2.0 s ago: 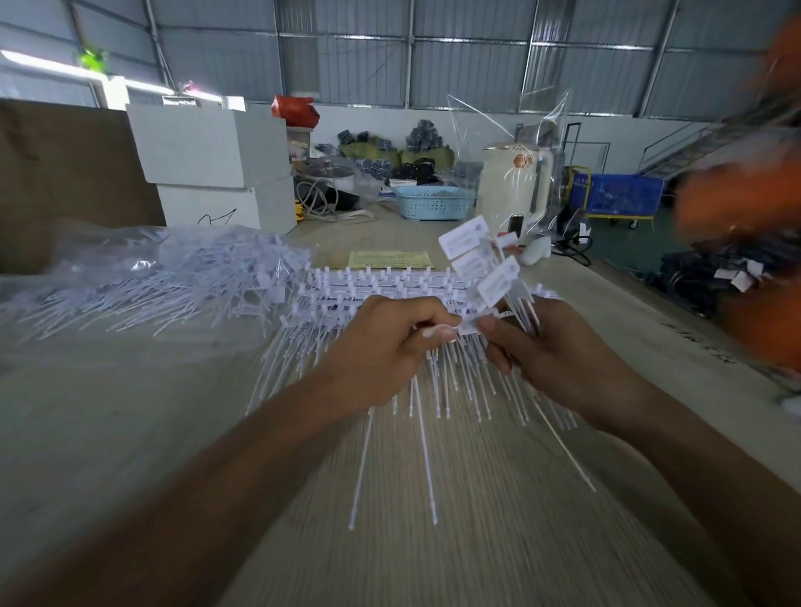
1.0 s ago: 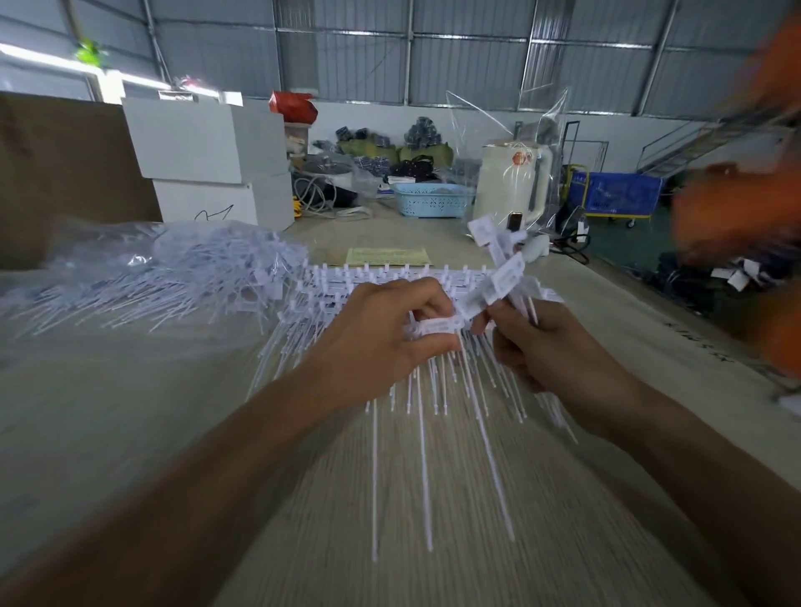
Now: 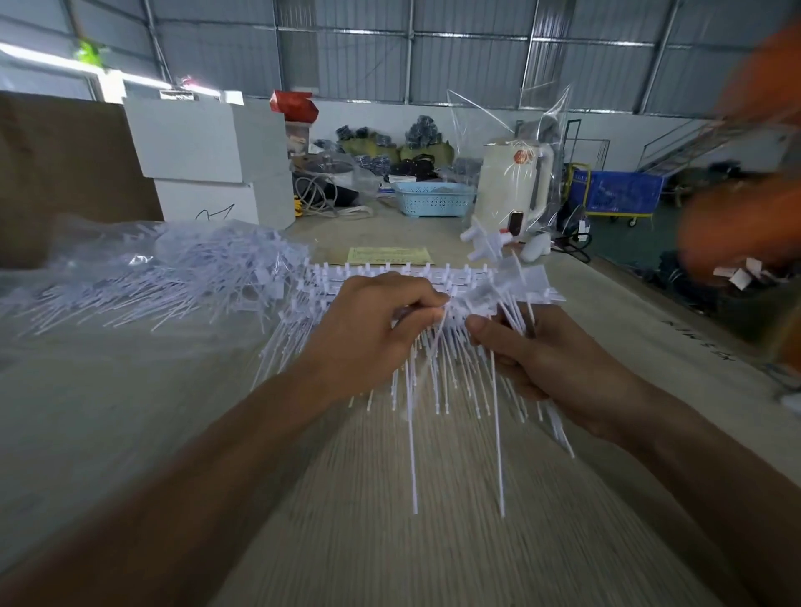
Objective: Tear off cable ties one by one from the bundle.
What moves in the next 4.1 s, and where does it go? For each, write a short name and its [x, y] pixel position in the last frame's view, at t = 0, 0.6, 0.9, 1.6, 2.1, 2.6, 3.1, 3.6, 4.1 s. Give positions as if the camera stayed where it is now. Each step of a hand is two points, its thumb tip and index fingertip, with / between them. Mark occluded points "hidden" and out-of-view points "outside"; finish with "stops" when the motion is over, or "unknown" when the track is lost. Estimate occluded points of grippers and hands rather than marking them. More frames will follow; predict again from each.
short strip of white cable ties: [444, 308] [450, 311] [438, 315] [428, 318] [438, 323] [460, 317] [458, 317] [435, 336] [447, 310]
bunch of separated white cable ties: [516, 285] [532, 278] [515, 288] [537, 279] [510, 281] [526, 277] [510, 285] [518, 282] [523, 278]
left hand: [436, 305]/[439, 304] [442, 313]/[446, 302] [444, 313]/[448, 310] [446, 318]/[451, 304] [461, 329]/[459, 311] [451, 322]/[456, 299] [441, 303]/[452, 320] [449, 318]/[445, 344] [442, 314]/[461, 291]
right hand: [470, 315]/[489, 350] [482, 297]/[492, 346] [481, 302]/[504, 354] [507, 286]/[498, 334] [459, 315]/[504, 350] [485, 302]/[500, 332] [482, 299]/[501, 349] [498, 301]/[503, 338] [490, 305]/[485, 320]

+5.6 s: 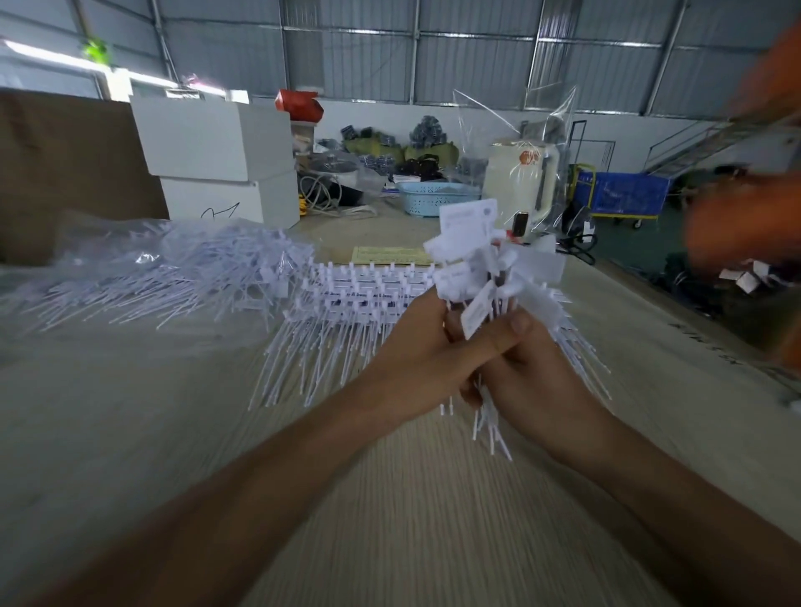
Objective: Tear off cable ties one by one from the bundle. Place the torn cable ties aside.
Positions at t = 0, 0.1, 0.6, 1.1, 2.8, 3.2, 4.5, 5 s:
bunch of separated white cable ties: [494, 285] [494, 288] [484, 281] [476, 286] [500, 323] [388, 260] [124, 218] hidden
clear plastic bag of cable ties: [173, 272] [173, 272] [173, 272] [173, 272] [173, 272] [173, 272] [150, 250] [162, 271]
left hand: [523, 313]/[522, 297] [523, 313]/[529, 283] [514, 296]/[513, 305] [519, 321]/[499, 335] [516, 344]/[505, 366] [417, 260]/[435, 309] [143, 241]/[135, 243] unknown
right hand: [460, 325]/[446, 343] [454, 339]/[450, 347] [452, 352]/[466, 292] [434, 347]/[413, 337] unknown

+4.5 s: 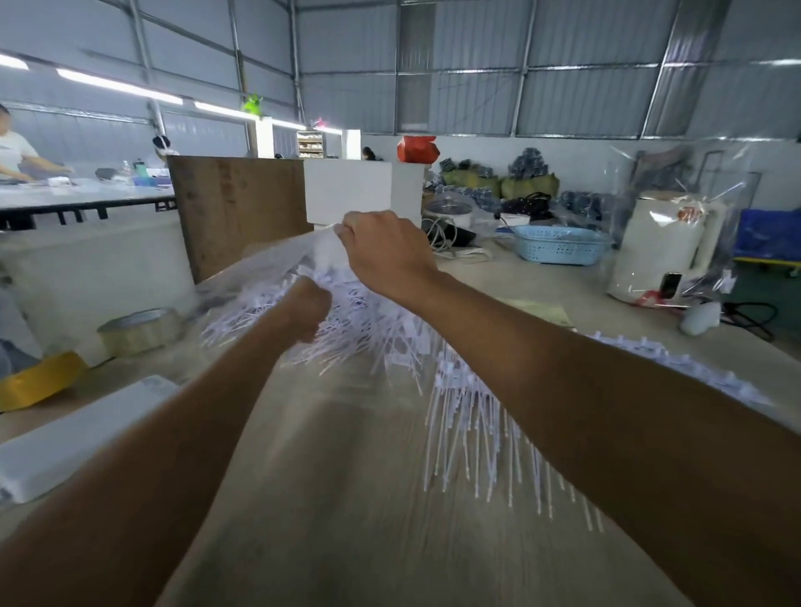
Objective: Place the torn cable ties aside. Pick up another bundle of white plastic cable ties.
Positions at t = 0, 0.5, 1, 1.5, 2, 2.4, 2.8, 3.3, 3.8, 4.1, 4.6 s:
clear plastic bag of cable ties: [319, 300] [325, 319] stops
long strip of white cable ties: hidden hidden hidden hidden hidden hidden [587, 350] [598, 348] [609, 346] [638, 299] [658, 271]

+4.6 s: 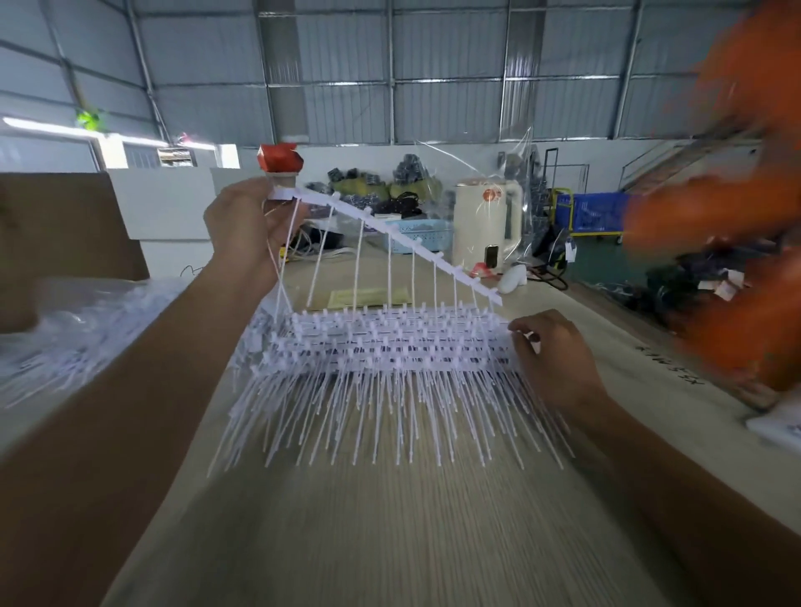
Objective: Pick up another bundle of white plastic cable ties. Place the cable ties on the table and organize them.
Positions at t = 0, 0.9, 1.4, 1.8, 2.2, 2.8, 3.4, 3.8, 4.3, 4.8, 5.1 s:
long strip of white cable ties: [390, 233] [383, 163] [355, 134] [332, 292] [343, 345] [344, 390] [335, 385] [343, 360] [324, 401] [313, 413] [311, 408]
left hand: [281, 191]/[278, 187] [329, 132]/[338, 123] [310, 159]/[315, 180] [327, 302]/[332, 305] [319, 360]/[331, 341] [403, 393]/[406, 352] [408, 366]/[414, 361] [411, 320]/[393, 355] [396, 350]/[384, 386] [402, 353]/[387, 398] [397, 349]/[384, 389]
right hand: [518, 335]/[510, 330] [424, 194]/[404, 172] [420, 201]/[414, 144] [506, 275]/[464, 321] [487, 328]/[463, 328] [447, 365]/[447, 365] [447, 347]/[439, 354] [457, 340]/[448, 346] [438, 360]/[429, 372] [465, 364]/[436, 353] [447, 365]/[427, 347]

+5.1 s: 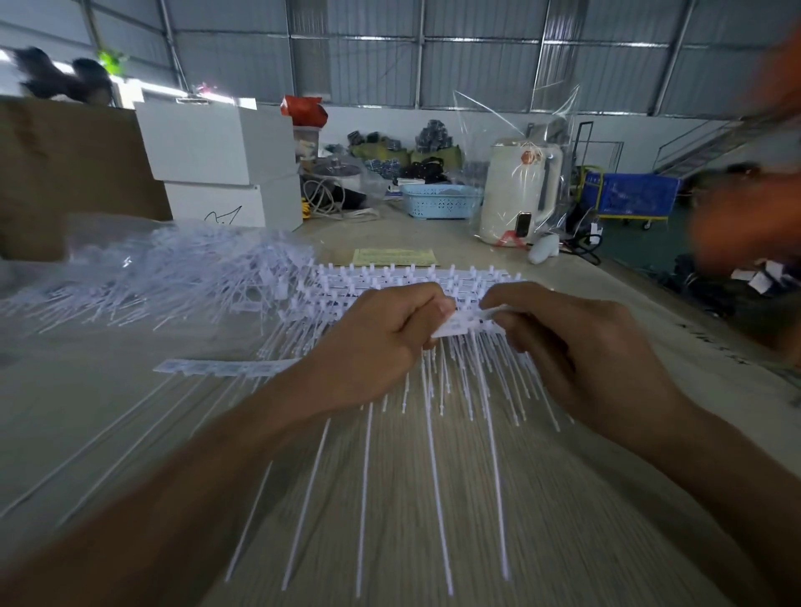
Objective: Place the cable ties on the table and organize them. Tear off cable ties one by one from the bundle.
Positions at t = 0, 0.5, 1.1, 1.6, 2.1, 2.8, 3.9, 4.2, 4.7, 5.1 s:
long strip of white cable ties: [350, 353] [329, 352] [342, 346] [345, 361] [331, 370] [330, 343] [336, 362] [338, 359] [354, 347] [359, 352]
small bunch of separated white cable ties: hidden [549, 306] [526, 332] [525, 335] [499, 296] [492, 316] [505, 287] [497, 295] [499, 290] [486, 300]
left hand: [449, 296]/[435, 336] [445, 290]/[431, 328] [450, 307]/[429, 342] [448, 308]/[438, 356] [454, 309]/[433, 363] [455, 316]/[419, 353] [458, 324]/[470, 321] [470, 330]/[468, 321] [443, 301]/[429, 345] [444, 296]/[415, 347]
right hand: [505, 315]/[482, 296] [558, 286]/[527, 290] [473, 334]/[464, 334] [477, 335]/[471, 330] [486, 324]/[472, 322] [481, 337]/[484, 273] [503, 299]/[508, 340] [483, 315]/[473, 347] [491, 310]/[485, 344] [479, 330]/[500, 349]

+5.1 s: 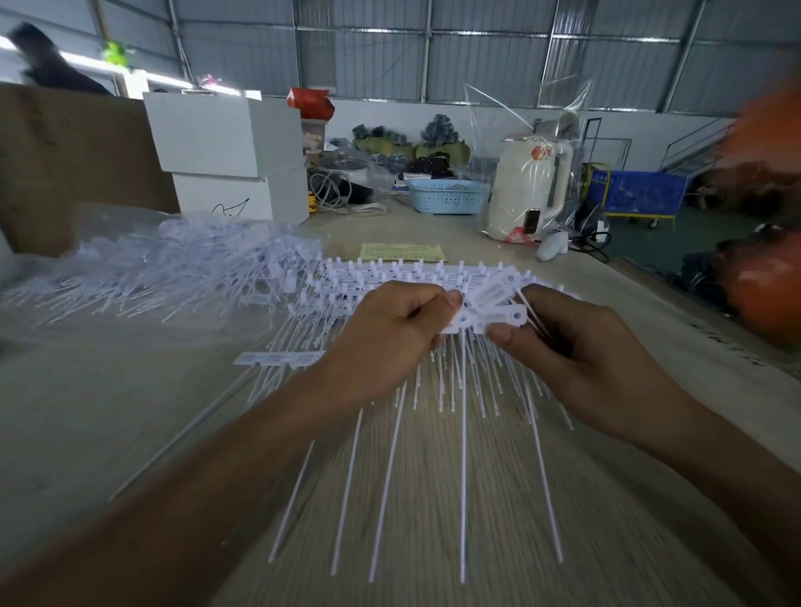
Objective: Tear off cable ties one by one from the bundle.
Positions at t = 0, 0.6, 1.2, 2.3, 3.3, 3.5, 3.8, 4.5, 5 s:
small bunch of separated white cable ties: [503, 295] [486, 333] [517, 294] [514, 346] [526, 281] [506, 298] [520, 290] [516, 356] [550, 296]
left hand: [460, 291]/[431, 342] [453, 307]/[438, 354] [463, 298]/[430, 343] [466, 304]/[432, 348] [463, 315]/[468, 313] [474, 329]/[461, 311] [451, 290]/[426, 335] [469, 319]/[433, 364] [473, 296]/[426, 335]
right hand: [496, 326]/[516, 346] [499, 332]/[497, 338] [506, 314]/[537, 356] [500, 359]/[524, 382] [505, 291]/[505, 348] [483, 320]/[480, 367] [497, 311]/[492, 360] [522, 336]/[506, 368] [508, 315]/[525, 363]

